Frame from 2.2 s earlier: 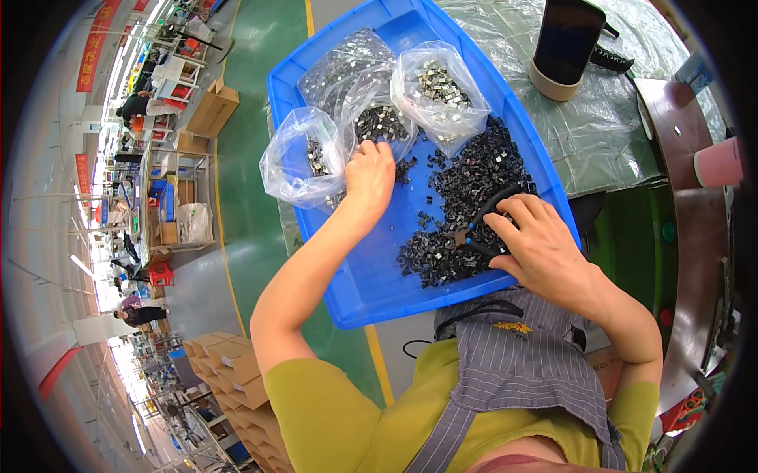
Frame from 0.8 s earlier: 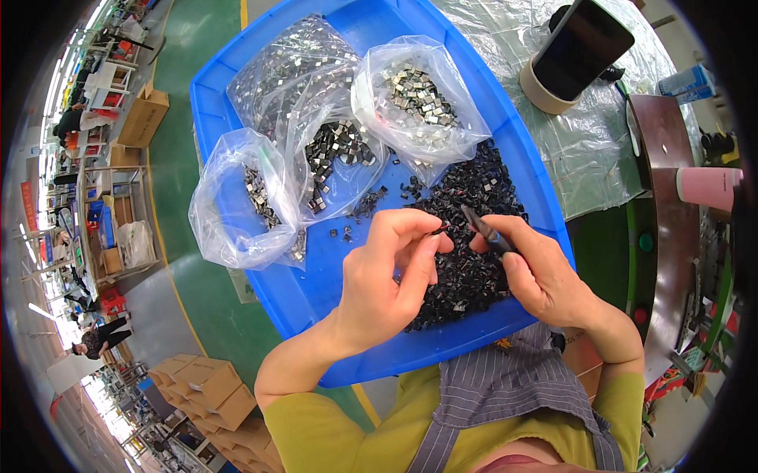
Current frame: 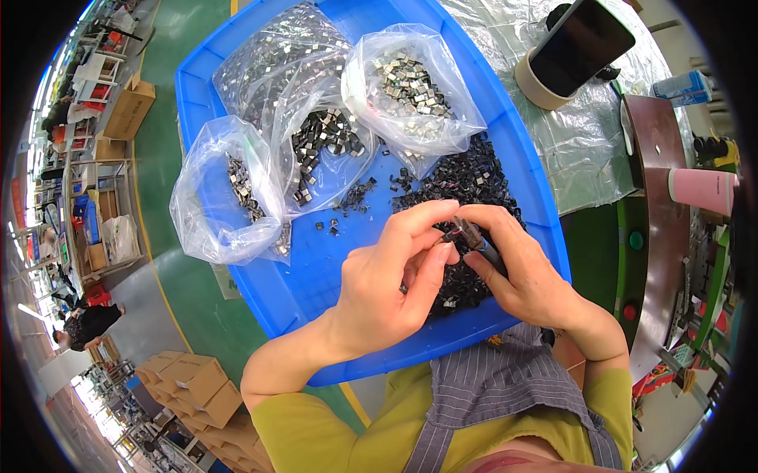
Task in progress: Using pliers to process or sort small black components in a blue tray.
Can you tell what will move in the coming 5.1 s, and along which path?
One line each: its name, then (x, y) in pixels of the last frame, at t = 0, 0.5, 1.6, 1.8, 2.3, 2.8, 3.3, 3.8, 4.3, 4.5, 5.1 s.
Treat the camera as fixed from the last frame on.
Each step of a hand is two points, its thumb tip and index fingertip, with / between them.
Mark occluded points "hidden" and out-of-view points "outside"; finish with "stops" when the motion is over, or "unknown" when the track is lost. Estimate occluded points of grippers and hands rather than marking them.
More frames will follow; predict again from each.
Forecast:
black-handled cutting pliers: (480, 242) (479, 249) (478, 248) (478, 248) (479, 248) (474, 251) (467, 252) (462, 256) stops
small black component: (450, 236) (452, 238) (453, 236) (453, 236) (455, 237) (452, 239) (445, 246) stops
left hand: (435, 245)/(443, 202) (442, 248)/(453, 203) (442, 247)/(455, 203) (440, 246)/(453, 202) (442, 246)/(456, 204) (445, 250)/(459, 209) (438, 255)/(453, 208) (432, 256)/(447, 218) (432, 256)/(449, 220) (436, 259)/(452, 223) (444, 259)/(455, 220)
right hand: (471, 260)/(463, 218) (467, 265)/(462, 223) (466, 268)/(465, 226) (465, 267)/(464, 225) (467, 268)/(467, 232) (460, 271)/(466, 249) (454, 268)/(454, 235) (453, 276)/(451, 241) (452, 277)/(454, 245) (454, 275)/(457, 247) (452, 276)/(463, 252)

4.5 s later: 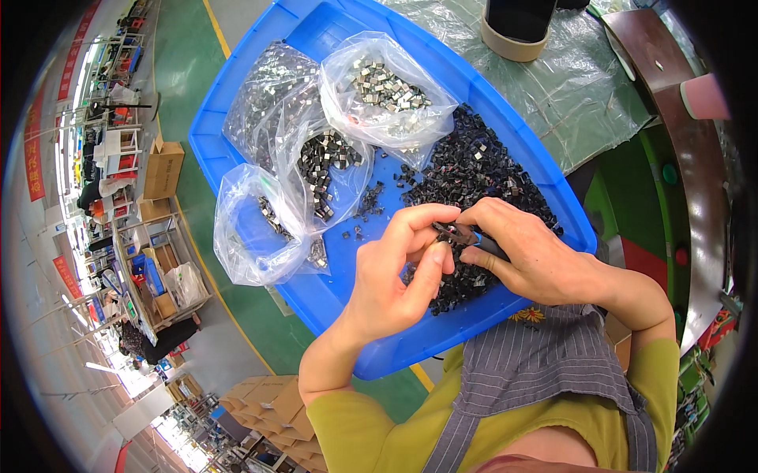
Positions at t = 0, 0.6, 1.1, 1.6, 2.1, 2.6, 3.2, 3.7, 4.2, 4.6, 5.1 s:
black-handled cutting pliers: (475, 236) (475, 238) (471, 240) (468, 247) (468, 250) (469, 248) (474, 243) (471, 246) (475, 249) (477, 235) (473, 238)
small black component: (443, 236) (443, 234) (425, 250) (424, 236) (431, 236) (437, 234) (436, 233) (438, 233) (449, 247) (426, 233) (422, 237)
left hand: (438, 245)/(446, 207) (444, 244)/(448, 204) (426, 259)/(417, 206) (410, 238)/(408, 224) (421, 239)/(412, 225) (429, 235)/(418, 225) (430, 238)/(427, 225) (424, 232)/(430, 215) (431, 240)/(444, 201) (411, 237)/(424, 211) (405, 234)/(425, 219)
right hand: (470, 256)/(464, 228) (468, 258)/(471, 232) (466, 263)/(477, 246) (464, 270)/(472, 253) (467, 275)/(471, 256) (471, 278)/(477, 259) (469, 274)/(484, 253) (468, 271)/(486, 248) (470, 277)/(480, 258) (481, 253)/(473, 223) (497, 236)/(468, 207)

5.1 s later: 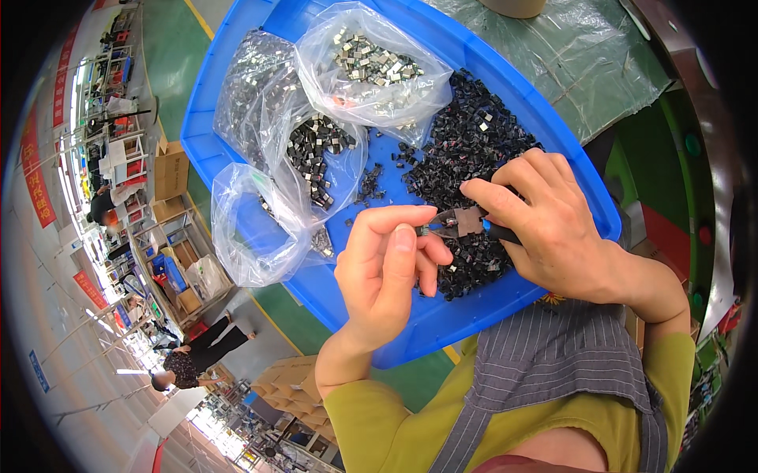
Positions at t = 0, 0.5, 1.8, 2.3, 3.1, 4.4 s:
black-handled cutting pliers: (483, 222) (478, 219) (475, 220) (490, 202) (491, 206) (486, 241)
small black component: (422, 229) (401, 235) hidden hidden hidden (430, 256)
left hand: (402, 229)/(424, 208) (395, 235)/(408, 210) (410, 245)/(431, 223) (410, 245)/(427, 213) (414, 240)/(420, 209) (416, 241)/(436, 223)
right hand: (510, 218)/(475, 188) (509, 209)/(474, 172) (513, 214)/(476, 177) (528, 198)/(490, 154) (532, 198)/(494, 159) (522, 234)/(486, 197)

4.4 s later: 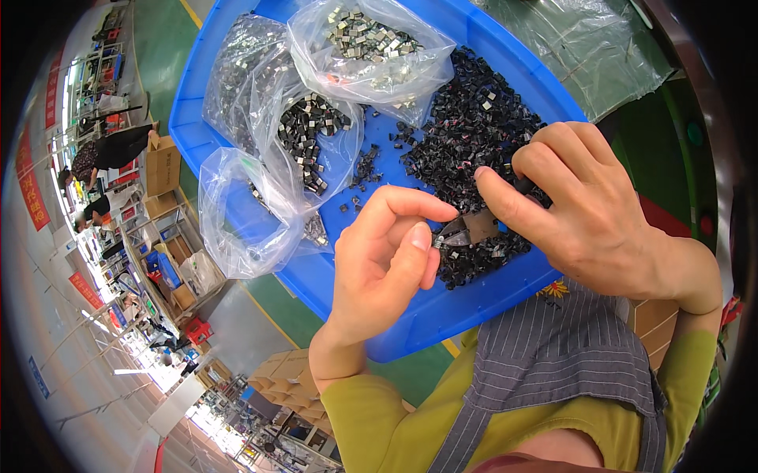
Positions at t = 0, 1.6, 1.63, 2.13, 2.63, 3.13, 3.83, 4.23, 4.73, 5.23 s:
left hand: (419, 223)/(440, 203) (430, 227)/(443, 202) (431, 227)/(444, 203) (428, 228)/(440, 204) (416, 219)/(432, 202) (418, 221)/(436, 208) (426, 221)/(453, 203) (431, 228)/(456, 211) stops
right hand: (531, 216)/(494, 175) (528, 217)/(499, 181) (529, 218)/(500, 182) (532, 226)/(502, 198) (531, 210)/(498, 172) (528, 215)/(493, 172) (530, 216)/(492, 178) stops

